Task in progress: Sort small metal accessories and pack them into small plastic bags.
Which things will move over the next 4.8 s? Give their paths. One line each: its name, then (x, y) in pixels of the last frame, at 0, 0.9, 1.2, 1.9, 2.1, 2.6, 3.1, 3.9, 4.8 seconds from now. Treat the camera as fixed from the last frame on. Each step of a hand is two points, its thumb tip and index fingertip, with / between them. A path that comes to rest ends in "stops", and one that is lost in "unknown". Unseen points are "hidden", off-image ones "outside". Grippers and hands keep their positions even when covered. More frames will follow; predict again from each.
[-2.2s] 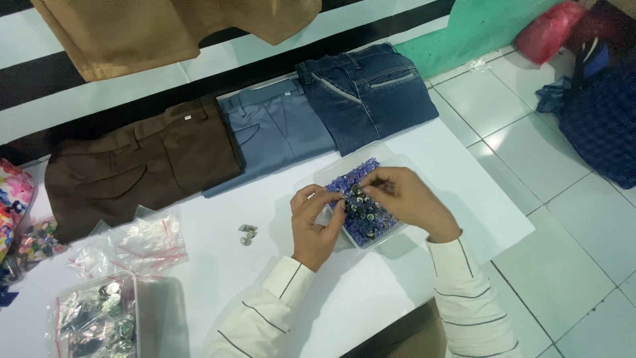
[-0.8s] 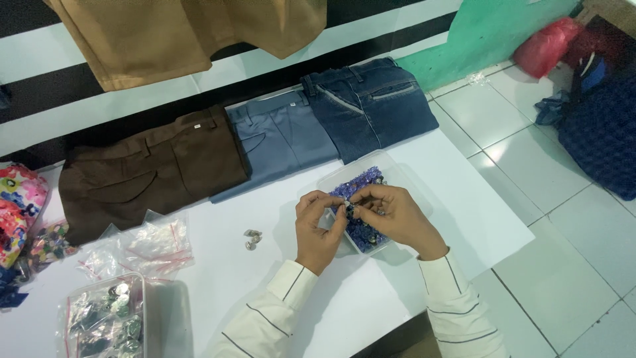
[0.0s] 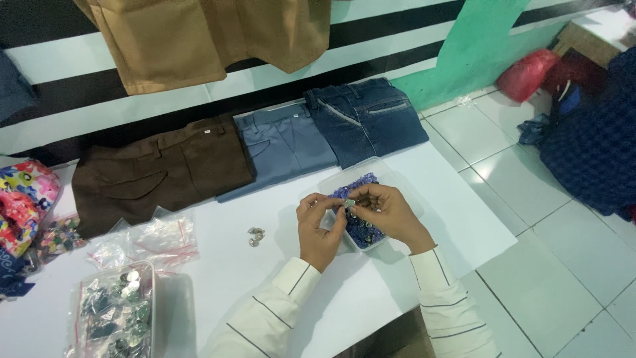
silver metal button: (345, 204) (267, 249) hidden hidden hidden hidden hidden hidden hidden
silver metal button: (351, 203) (270, 244) (260, 251) hidden hidden hidden hidden hidden hidden
left hand: (342, 209)/(343, 204) (266, 254)/(266, 250) (259, 259)/(259, 254) (252, 253)/(252, 239) (255, 252)/(255, 243) (246, 245)/(247, 231) (249, 246)/(252, 234) (255, 254)/(249, 232) (254, 257)/(252, 252)
right hand: (351, 209)/(348, 195) (276, 245)/(267, 241) (264, 254)/(264, 251) (263, 244)/(256, 238) (265, 245)/(260, 242) (266, 235)/(259, 231) (267, 234)/(262, 231) (268, 254)/(266, 241) (266, 263)/(266, 255)

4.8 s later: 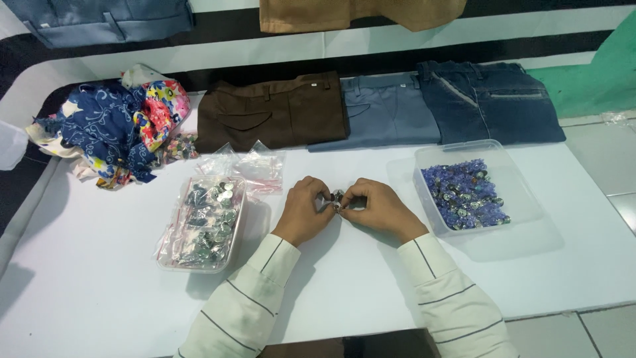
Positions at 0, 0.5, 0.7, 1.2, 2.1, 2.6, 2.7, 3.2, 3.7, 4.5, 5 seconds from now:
left hand: (330, 206)/(329, 200) (330, 210)/(329, 206) (329, 210)/(327, 208) (320, 204)/(327, 191) (320, 205)/(329, 186) (325, 208)/(336, 197) (327, 209)/(338, 197) (336, 207)/(348, 190) (408, 215)/(428, 204) (427, 186)/(442, 173) (428, 188)/(443, 175)
right hand: (340, 214)/(342, 208) (337, 217)/(340, 210) (336, 218)/(340, 210) (347, 197)/(345, 192) (347, 196)/(342, 183) (348, 201)/(343, 195) (350, 202)/(345, 196) (360, 213)/(350, 195) (409, 267)/(413, 270) (463, 180)/(453, 171) (464, 185)/(448, 189)

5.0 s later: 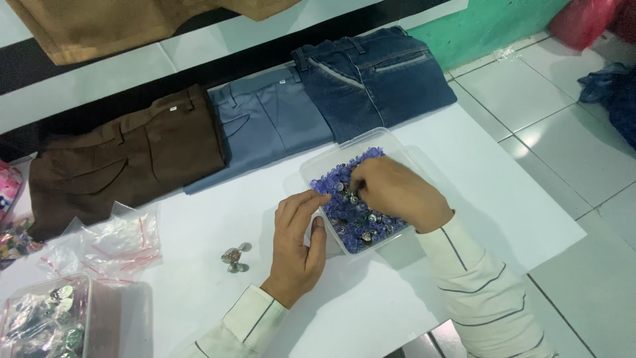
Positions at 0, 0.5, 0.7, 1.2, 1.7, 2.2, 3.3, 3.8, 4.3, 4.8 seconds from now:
silver metal button: hidden hidden hidden (352, 184) (346, 193) (340, 192) (215, 231) (227, 237) (225, 237) hidden
silver metal button: hidden hidden hidden hidden hidden hidden (244, 239) (235, 244) (232, 244) hidden
left hand: (317, 218)/(330, 198) (316, 219)/(334, 202) (319, 220)/(335, 203) (319, 209)/(329, 192) (343, 201)/(347, 193) (337, 197)/(341, 192) (216, 238)/(217, 226) (217, 243)/(223, 232) (212, 249)/(220, 232) (207, 266)/(211, 252)
right hand: (368, 187)/(355, 195) (372, 194)/(374, 195) (377, 186)/(378, 190) (355, 187)/(348, 185) (366, 186)/(361, 183) (387, 190)/(384, 190) (251, 243)/(250, 239) (242, 245)/(240, 242) (239, 239)/(237, 239) (238, 252)/(239, 246)

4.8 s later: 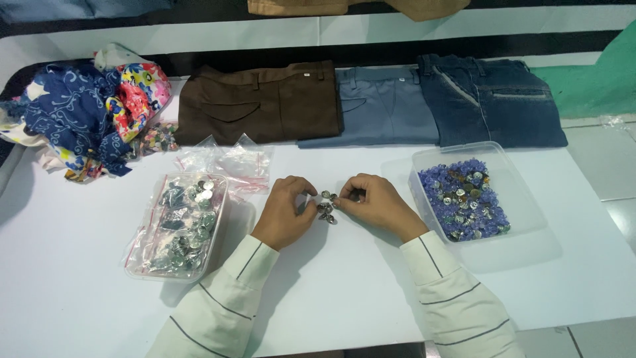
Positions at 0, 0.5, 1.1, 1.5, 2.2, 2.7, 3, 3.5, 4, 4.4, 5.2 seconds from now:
left hand: (312, 204)/(316, 195) (315, 209)/(316, 205) (316, 199)/(318, 197) (312, 199)/(318, 193) (320, 212)/(322, 204) (321, 212)/(322, 208) (321, 209)/(323, 207) (324, 219)/(324, 212) (318, 218)/(321, 208) (319, 214)/(324, 194) (322, 216)/(325, 197)
right hand: (340, 203)/(339, 199) (340, 208)/(342, 202) (338, 205)/(341, 202) (338, 205)/(341, 202) (327, 214)/(332, 205) (329, 213)/(331, 207) (334, 204)/(337, 205) (330, 223)/(334, 217) (333, 217)/(337, 213) stops

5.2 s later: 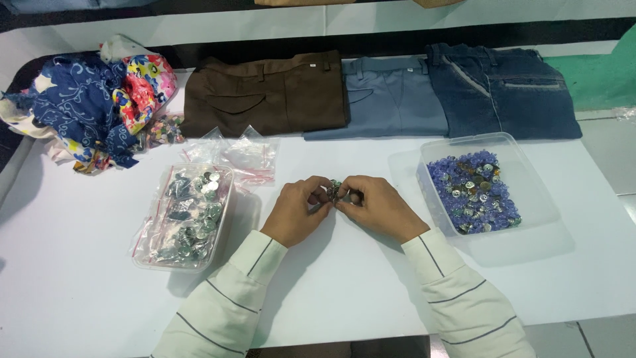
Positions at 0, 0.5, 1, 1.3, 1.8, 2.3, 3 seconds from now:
left hand: (328, 208)/(331, 189) (332, 206)/(333, 188) (330, 204)/(335, 191) (319, 200)/(324, 184) (330, 198)/(329, 192) (332, 204)/(331, 200) (332, 211)/(333, 204)

